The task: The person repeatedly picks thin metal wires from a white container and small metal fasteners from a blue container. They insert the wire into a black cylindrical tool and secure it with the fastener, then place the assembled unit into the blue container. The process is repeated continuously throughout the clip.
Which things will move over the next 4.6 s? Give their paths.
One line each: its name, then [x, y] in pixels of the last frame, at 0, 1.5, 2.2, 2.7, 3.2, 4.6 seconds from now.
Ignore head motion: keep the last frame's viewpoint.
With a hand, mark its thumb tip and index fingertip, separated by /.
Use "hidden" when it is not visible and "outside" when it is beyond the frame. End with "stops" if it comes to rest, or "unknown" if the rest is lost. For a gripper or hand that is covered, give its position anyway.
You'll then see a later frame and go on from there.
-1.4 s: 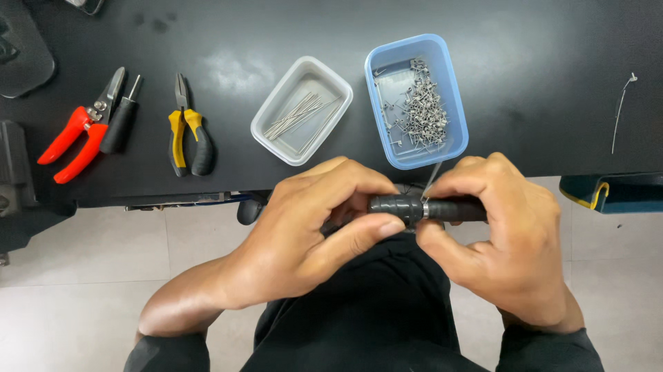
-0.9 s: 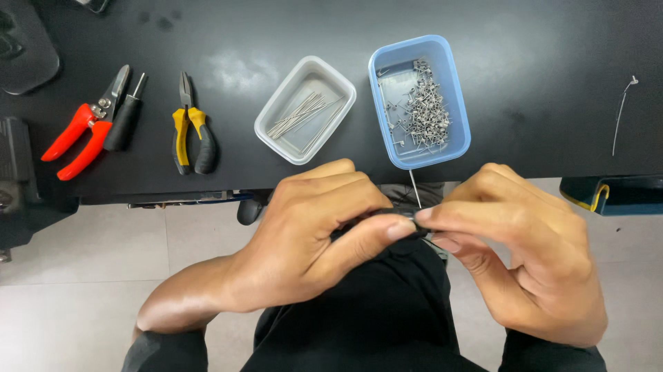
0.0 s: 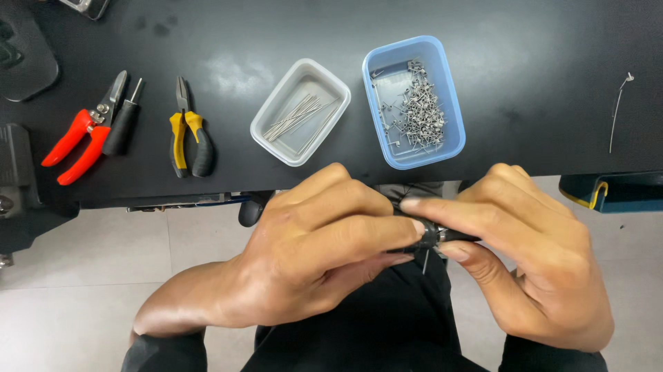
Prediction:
black cylindrical winding tool: [412, 238] [366, 188] [325, 176] [349, 219] [376, 204] [415, 236]
black-handled tool with metal pin: [456, 235] [481, 193] [440, 162] [444, 200] [456, 210] [460, 231]
thin metal wire: [426, 259] [430, 191] hidden hidden hidden hidden
thin metal wire: hidden hidden [377, 165] [405, 208] [434, 193] [428, 259]
left hand: [401, 247]/[411, 229] [378, 205]/[385, 177] [371, 171]/[363, 178] [393, 221]/[385, 221] [381, 224]/[396, 172] [404, 244]/[421, 220]
right hand: [448, 242]/[414, 204] [456, 203]/[468, 182] [413, 170]/[435, 140] [425, 209]/[430, 185] [416, 208]/[449, 190] [450, 236]/[419, 204]

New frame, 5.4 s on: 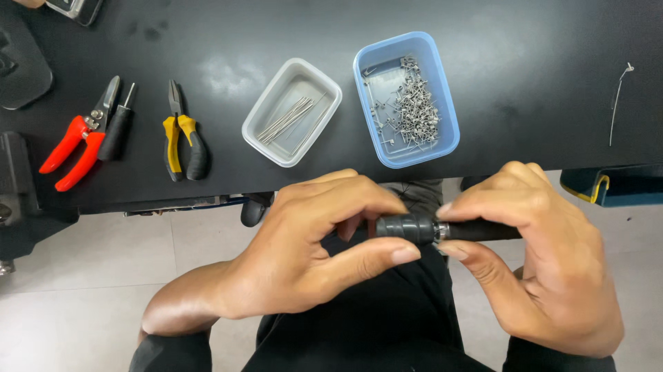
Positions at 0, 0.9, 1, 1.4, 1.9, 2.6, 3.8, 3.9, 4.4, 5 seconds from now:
black cylindrical winding tool: [404, 228] [398, 233] [396, 228] [361, 203] [324, 178] [382, 206] [393, 222] [393, 222] [395, 224] [387, 218]
black-handled tool with metal pin: [474, 230] [469, 230] [467, 227] [497, 157] [424, 163] [433, 205] [442, 223] [457, 213] [440, 226] [463, 220]
thin metal wire: hidden hidden hidden hidden [380, 167] [406, 189] [414, 189] [415, 189] [428, 234] [419, 207]
left hand: [411, 255]/[407, 228] [411, 249]/[425, 216] [406, 251]/[422, 209] [299, 126]/[292, 107] [372, 177]/[364, 184] [377, 236]/[403, 166] [405, 242]/[406, 189] [385, 213]/[377, 240] [409, 253]/[409, 200] [401, 236]/[393, 235]
right hand: [448, 240]/[457, 211] [457, 242]/[449, 213] [448, 241]/[446, 211] [472, 152]/[481, 140] [399, 171]/[415, 147] [395, 207]/[420, 188] [438, 228]/[410, 192] [445, 225]/[407, 221] [447, 228]/[417, 201] [447, 228]/[415, 221]

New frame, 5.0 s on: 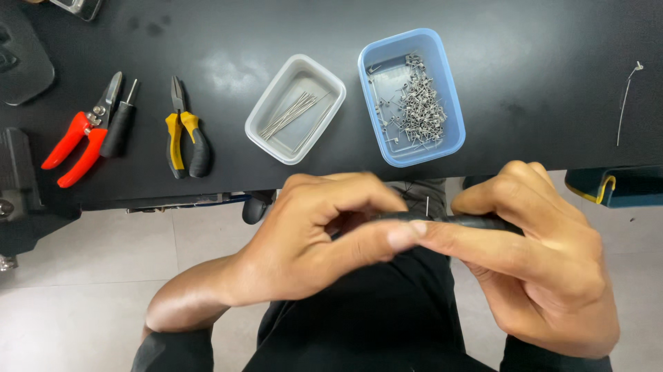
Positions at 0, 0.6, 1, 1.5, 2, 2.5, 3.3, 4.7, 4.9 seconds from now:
black cylindrical winding tool: [394, 218] [402, 224] [361, 198] [322, 174] [334, 187] [354, 218] [402, 211] [407, 233] [409, 231]
black-handled tool with metal pin: [471, 221] [473, 223] [496, 159] [429, 162] [427, 176] [449, 206] [461, 209] [449, 233] [461, 224]
thin metal wire: [427, 207] [434, 233] hidden hidden hidden hidden hidden hidden hidden
thin metal wire: hidden hidden hidden [381, 161] [392, 178] [412, 210] [442, 218] [421, 197] [426, 241]
left hand: [409, 236]/[399, 235] [412, 248]/[425, 207] [303, 121]/[289, 109] [372, 171]/[366, 176] [384, 189]/[373, 189] [404, 220]/[397, 213] [401, 232]/[410, 191] [400, 218]/[379, 237] [409, 239]/[424, 213]
right hand: [455, 229]/[422, 221] [449, 237]/[451, 206] [471, 158]/[481, 144] [403, 169]/[420, 142] [403, 183]/[415, 159] [419, 216]/[432, 191] [429, 226]/[420, 164] [449, 236]/[428, 219] [447, 235]/[416, 187]

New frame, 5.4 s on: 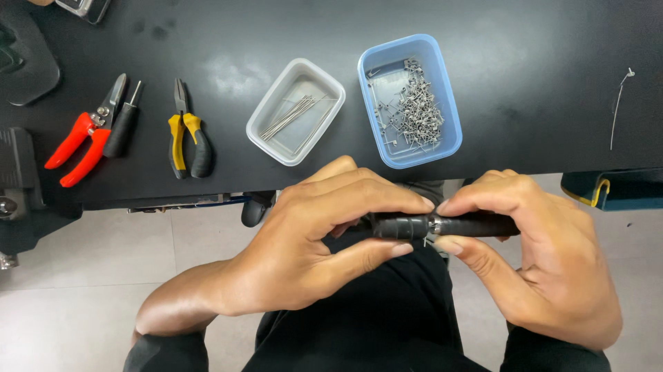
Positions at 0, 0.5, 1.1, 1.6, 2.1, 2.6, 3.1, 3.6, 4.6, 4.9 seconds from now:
black cylindrical winding tool: [400, 227] [363, 184] [297, 141] [346, 202] [374, 199] [388, 199] [398, 211] [396, 208] [408, 213] [408, 227]
black-handled tool with metal pin: [469, 225] [476, 182] [458, 153] [428, 190] [444, 197] [439, 199] [455, 206] [456, 205] [469, 210] [471, 215]
thin metal wire: [427, 237] [421, 184] hidden hidden hidden hidden hidden hidden hidden hidden
thin metal wire: hidden hidden hidden [385, 204] [400, 204] [411, 187] [438, 251] [429, 220] [433, 233] [426, 201]
left hand: [412, 247]/[426, 208] [371, 201]/[379, 172] [328, 124]/[318, 127] [402, 216]/[374, 230] [395, 217]/[404, 192] [395, 232]/[429, 160] [391, 224]/[405, 198] [406, 230]/[403, 199] [407, 234]/[414, 197] [414, 212]/[389, 259]
right hand: [443, 239]/[453, 210] [451, 193]/[453, 170] [435, 153]/[441, 141] [413, 201]/[406, 179] [403, 203]/[428, 184] [416, 206]/[430, 192] [429, 222]/[413, 158] [436, 219]/[432, 186] [451, 223]/[434, 166] [451, 222]/[421, 219]

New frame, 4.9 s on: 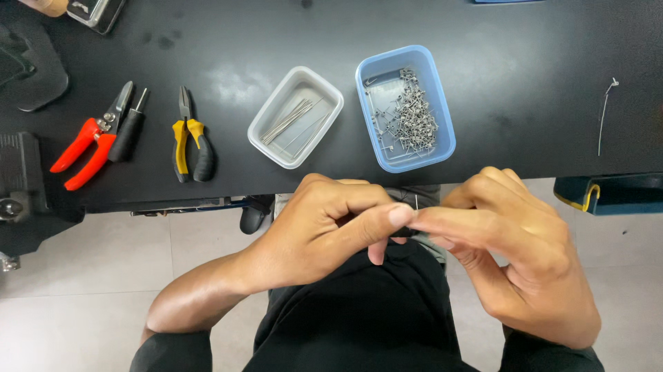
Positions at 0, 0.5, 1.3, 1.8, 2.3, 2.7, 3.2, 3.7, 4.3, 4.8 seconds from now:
black cylindrical winding tool: [400, 227] [397, 225] [331, 176] [300, 153] [342, 204] [367, 204] [397, 207] [399, 221] [401, 222] [407, 229]
black-handled tool with metal pin: [460, 217] [463, 224] [463, 153] [448, 151] [432, 191] [443, 206] [453, 209] [443, 222] [461, 217] [467, 227]
thin metal wire: [416, 203] [427, 226] hidden hidden hidden hidden hidden hidden hidden hidden
thin metal wire: hidden hidden hidden hidden [396, 199] [415, 196] [430, 169] [405, 184] [434, 245] [437, 250]
left hand: [405, 213]/[382, 259] [407, 244]/[423, 213] [290, 114]/[277, 122] [325, 123]/[316, 130] [390, 205]/[383, 207] [369, 227]/[400, 162] [397, 219]/[396, 206] [393, 210]/[371, 233] [411, 246]/[413, 203] [412, 255]/[415, 210]
right hand: [442, 224]/[413, 221] [444, 232]/[438, 207] [442, 150]/[451, 140] [430, 150]/[437, 136] [413, 201]/[418, 180] [404, 208]/[430, 192] [422, 213]/[441, 195] [430, 227]/[415, 208] [440, 228]/[425, 182] [450, 242]/[437, 191]

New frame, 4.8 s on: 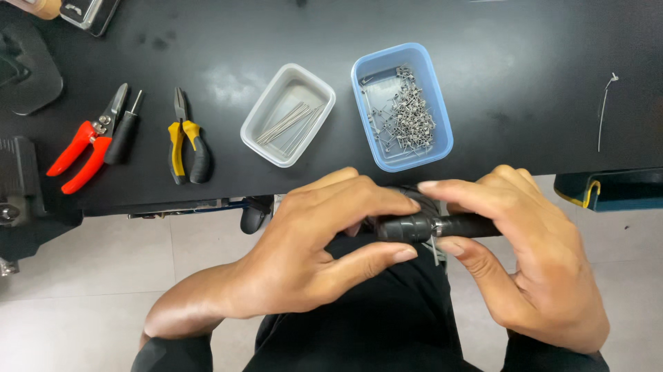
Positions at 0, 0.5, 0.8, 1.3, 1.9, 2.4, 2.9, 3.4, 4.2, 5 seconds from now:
black cylindrical winding tool: [404, 228] [399, 226] [395, 230] [364, 208] [333, 185] [369, 200] [395, 206] [391, 215] [400, 235] [395, 232]
black-handled tool with metal pin: [465, 225] [468, 228] [464, 228] [484, 160] [421, 174] [427, 203] [455, 207] [454, 213] hidden [466, 230]
thin metal wire: [434, 249] [429, 238] [428, 227] hidden hidden hidden hidden hidden hidden hidden
thin metal wire: hidden hidden hidden hidden [385, 178] [400, 190] [442, 223] [429, 246] [415, 204] [427, 234]
left hand: [408, 254]/[412, 208] [409, 252]/[421, 214] [405, 246]/[421, 215] [298, 123]/[289, 107] [378, 188]/[369, 193] [376, 220]/[392, 166] [395, 225]/[401, 187] [404, 244]/[394, 207] [396, 219]/[374, 253] [410, 246]/[421, 216]
right hand: [448, 241]/[434, 189] [446, 242]/[460, 213] [451, 238]/[445, 209] [461, 157]/[469, 148] [398, 181]/[409, 159] [391, 208]/[415, 185] [428, 222]/[422, 167] [432, 226]/[432, 194] [448, 232]/[423, 228] [445, 245]/[448, 215]

